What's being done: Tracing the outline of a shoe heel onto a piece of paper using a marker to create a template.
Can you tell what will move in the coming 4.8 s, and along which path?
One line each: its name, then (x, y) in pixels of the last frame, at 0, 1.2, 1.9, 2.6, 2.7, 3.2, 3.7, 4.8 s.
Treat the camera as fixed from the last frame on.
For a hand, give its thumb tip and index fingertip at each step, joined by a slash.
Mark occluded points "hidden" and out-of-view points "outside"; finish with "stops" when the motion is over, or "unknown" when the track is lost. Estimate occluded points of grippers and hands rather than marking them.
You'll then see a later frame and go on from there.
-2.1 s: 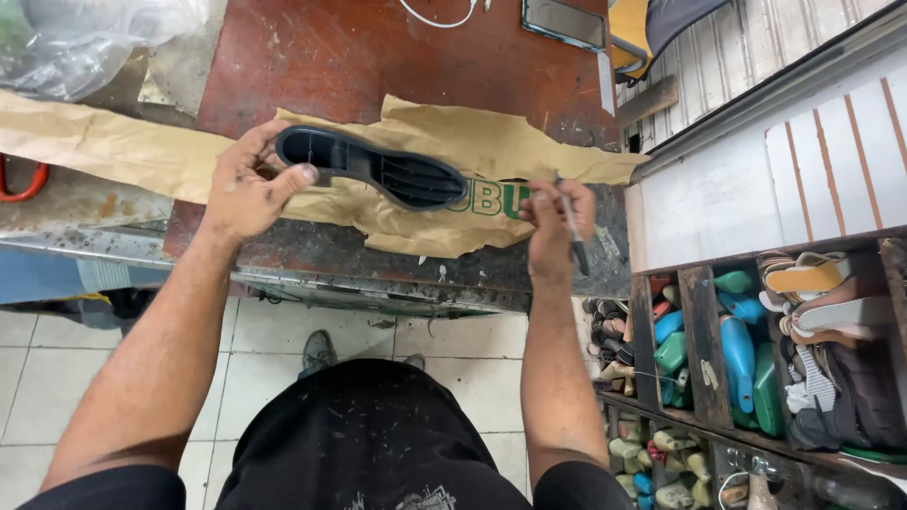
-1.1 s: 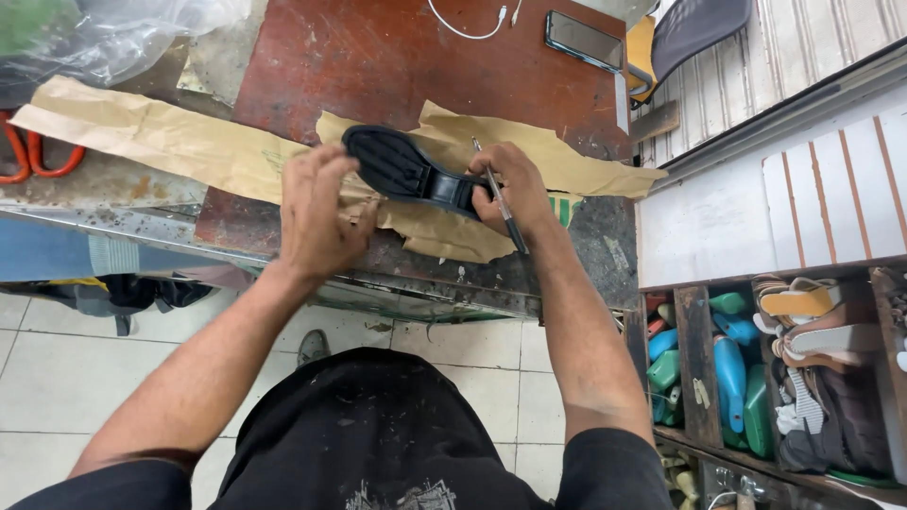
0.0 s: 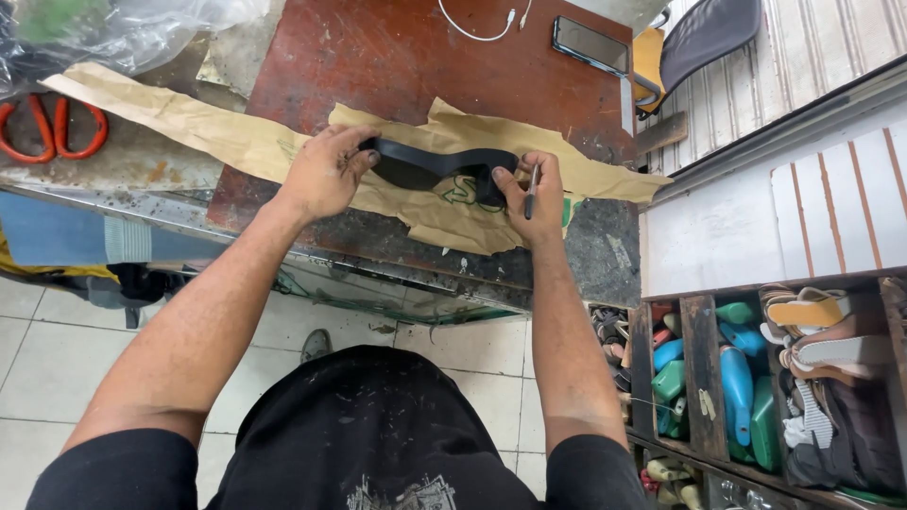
black heeled shoe sole: (442, 164) (560, 156) (495, 153) (511, 207) (512, 204) (507, 187) (512, 164) (510, 139)
pen with black cap: (531, 190) (622, 210) (570, 196) (581, 221) (584, 218) (588, 192) (598, 184) (580, 142)
torn brown Subway paper: (411, 198) (444, 181) (420, 166) (426, 193) stops
left hand: (374, 154)/(378, 131) (432, 241)/(415, 160) (479, 246)/(472, 191) (451, 211)/(465, 184) (449, 191)/(460, 194) (417, 186)/(427, 194) (442, 149)/(460, 146) (420, 146)/(439, 153)
right hand: (500, 169)/(526, 160) (596, 180)/(633, 184) (540, 170)/(563, 166) (551, 210)/(584, 191) (553, 208)/(583, 190) (551, 179)/(597, 151) (561, 159)/(601, 165) (544, 122)/(595, 103)

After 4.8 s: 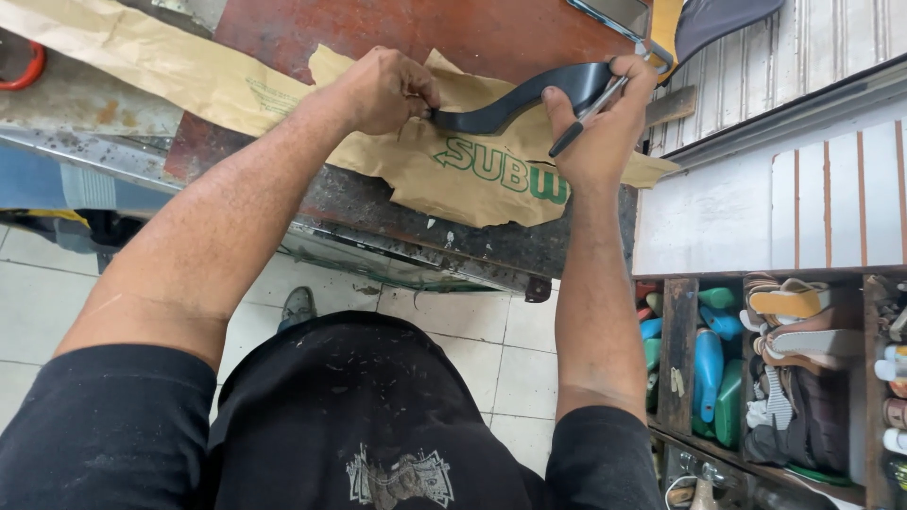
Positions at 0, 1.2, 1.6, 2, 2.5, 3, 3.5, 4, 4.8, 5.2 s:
black heeled shoe sole: (513, 103) (505, 119) (523, 120) (524, 124) (518, 113) (514, 96) (479, 80) (513, 89) (530, 126) (531, 121)
pen with black cap: (590, 113) (576, 147) (603, 138) (586, 146) (591, 121) (575, 95) (508, 92) (574, 84) (583, 147) (577, 144)
left hand: (413, 102)/(434, 112) (410, 126)/(438, 105) (436, 109)/(464, 98) (448, 101)/(476, 95) (416, 99)/(442, 100) (415, 119)/(442, 112) (412, 128)/(434, 114) (417, 120)/(445, 107) (480, 109)/(460, 109) (480, 97)/(487, 114)
right hand: (552, 87)/(612, 69) (523, 118)/(598, 94) (565, 121)/(603, 125) (563, 130)/(590, 136) (565, 104)/(611, 95) (545, 74)/(599, 57) (486, 66)/(534, 13) (543, 68)/(598, 35) (564, 126)/(597, 124) (556, 130)/(593, 120)

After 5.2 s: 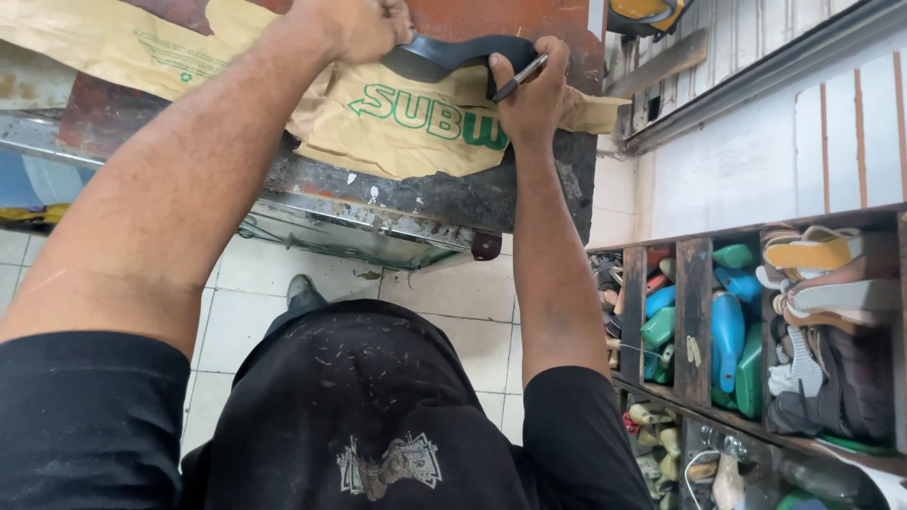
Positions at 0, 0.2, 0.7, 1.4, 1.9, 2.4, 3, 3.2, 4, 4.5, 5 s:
black heeled shoe sole: (461, 54) (463, 52) (467, 56) (470, 56) (467, 60) (470, 54) (469, 55) (469, 58) (466, 76) (465, 67) (468, 64)
pen with black cap: (520, 76) (519, 75) (522, 82) (530, 81) (576, 104) (585, 104) (562, 94) (553, 94) (555, 109) (554, 101) (547, 96)
left hand: (396, 30)/(409, 50) (432, 45)/(423, 63) (427, 50)/(425, 62) (437, 49)/(433, 58) (429, 58)/(430, 63) (431, 51)/(438, 57) (437, 50)/(436, 54) (432, 57)/(436, 60) (418, 104)/(425, 94) (428, 65)/(434, 72) (433, 59)/(422, 66)
right hand: (493, 62)/(535, 47) (493, 61)/(535, 45) (496, 70)/(536, 48) (500, 68)/(538, 52) (569, 79)/(573, 55) (573, 80)/(564, 71) (538, 66)/(549, 58) (528, 70)/(549, 54) (524, 91)/(548, 65) (523, 77)/(548, 61) (522, 74)/(544, 57)

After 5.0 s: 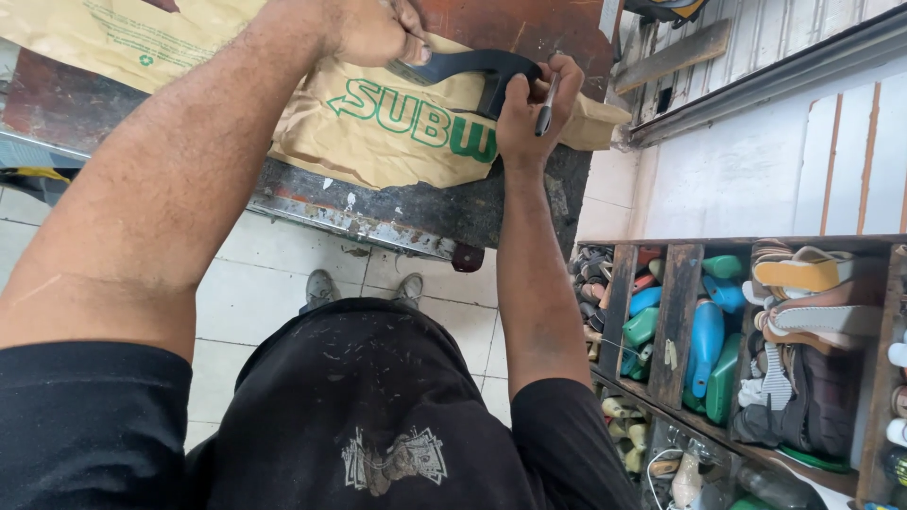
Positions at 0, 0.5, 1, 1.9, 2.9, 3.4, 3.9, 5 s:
black heeled shoe sole: (465, 62) (465, 61) (461, 44) (418, 1) (462, 56) (469, 54) (450, 57) (450, 38)
pen with black cap: (547, 105) (542, 103) (557, 88) (513, 15) (550, 96) (555, 99) (553, 104) (564, 93)
left hand: (427, 54)/(416, 59) (429, 55)/(414, 59) (411, 45)/(408, 46) (368, 26)/(384, 27) (420, 46)/(371, 56) (421, 52)/(389, 52) (418, 51)/(364, 4) (424, 35)/outside
right hand: (523, 79)/(547, 62) (521, 80)/(551, 59) (529, 57)/(559, 38) outside (524, 69)/(542, 59) (523, 70)/(546, 62) stops

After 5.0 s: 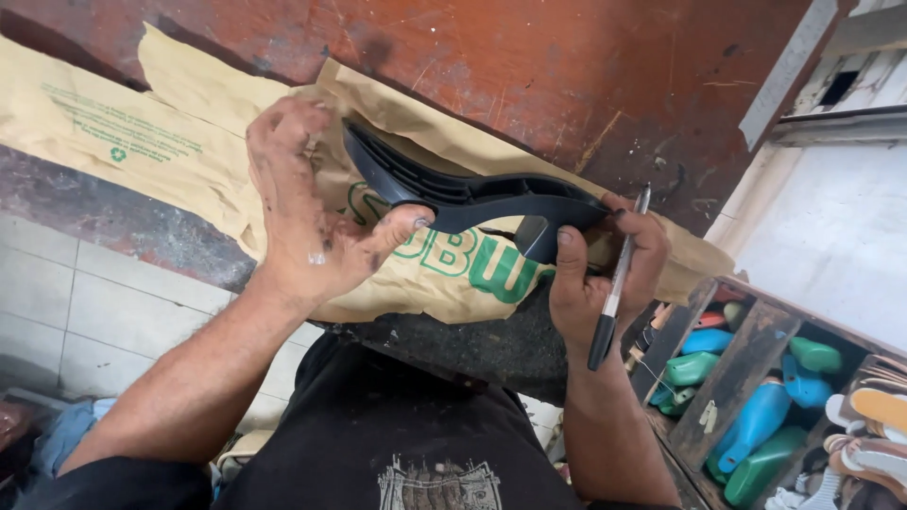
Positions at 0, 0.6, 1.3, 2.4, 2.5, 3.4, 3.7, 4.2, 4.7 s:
black heeled shoe sole: (468, 198) (467, 208) (451, 213) (460, 194) (457, 194) (437, 184) (420, 183) (434, 189) (439, 192)
pen with black cap: (619, 279) (624, 281) (611, 282) (611, 278) (619, 279) (552, 159) (449, 158) (484, 128) (538, 149)
torn brown Subway paper: (340, 191) (340, 191) (340, 191) (340, 191) (340, 191) (340, 191) (306, 201) stops
left hand: (422, 211)/(329, 116) (420, 208)/(359, 121) (397, 204)/(343, 140) (435, 240)/(436, 207) (425, 246)/(434, 211) (446, 241)/(477, 202) (451, 253)/(458, 216) (428, 252)/(463, 209) (421, 256)/(461, 210)
right hand: (570, 233)/(620, 222) (577, 234)/(620, 225) (559, 233)/(607, 223) (562, 232)/(607, 215) (575, 232)/(611, 216) (464, 163)/(481, 119) (444, 125)/(437, 103) (456, 126)/(450, 88) (499, 138)/(515, 105)

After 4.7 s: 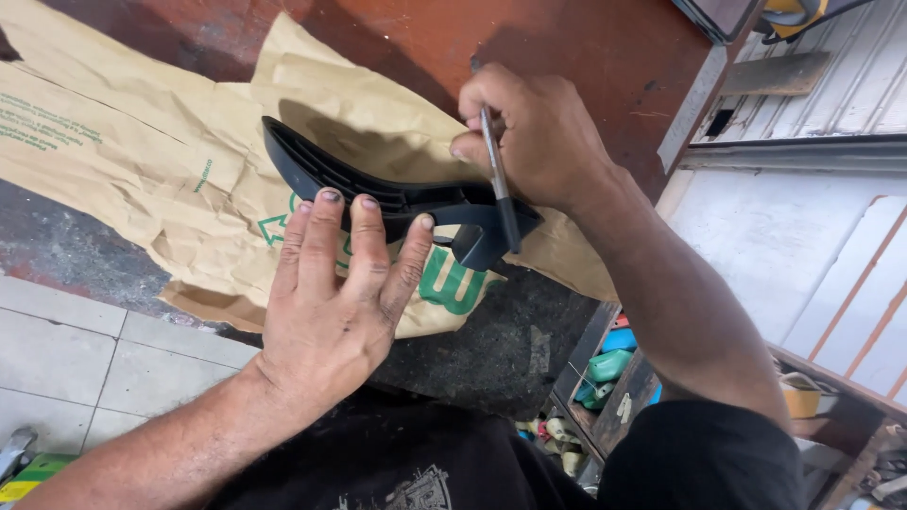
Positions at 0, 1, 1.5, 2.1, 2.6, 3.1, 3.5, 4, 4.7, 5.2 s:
black heeled shoe sole: (404, 203) (406, 190) (418, 198) (422, 210) (414, 193) (411, 199) (412, 199) (415, 199) (412, 201) (422, 251)
pen with black cap: (496, 163) (598, 184) (562, 277) (549, 263) (536, 276) (529, 284) (528, 282) (528, 276) (523, 290) (608, 388)
torn brown Subway paper: (241, 201) (279, 225) stops
left hand: (384, 269)/(426, 222) (401, 251)/(438, 206) (417, 233)/(427, 201) (397, 222)/(402, 196) (386, 208)/(391, 175) (385, 209)/(388, 187) (386, 217)/(389, 183) (385, 216)/(388, 182) (386, 221)/(386, 189) (360, 220)/(364, 204)
right hand: (458, 150)/(475, 119) (529, 166)/(495, 170) (494, 225)/(496, 252) (478, 229)/(495, 243) (472, 236)/(487, 255) (467, 244)/(476, 264) (464, 241)/(473, 260) (459, 241)/(467, 262) (457, 246)/(467, 268) (506, 314)/(527, 362)

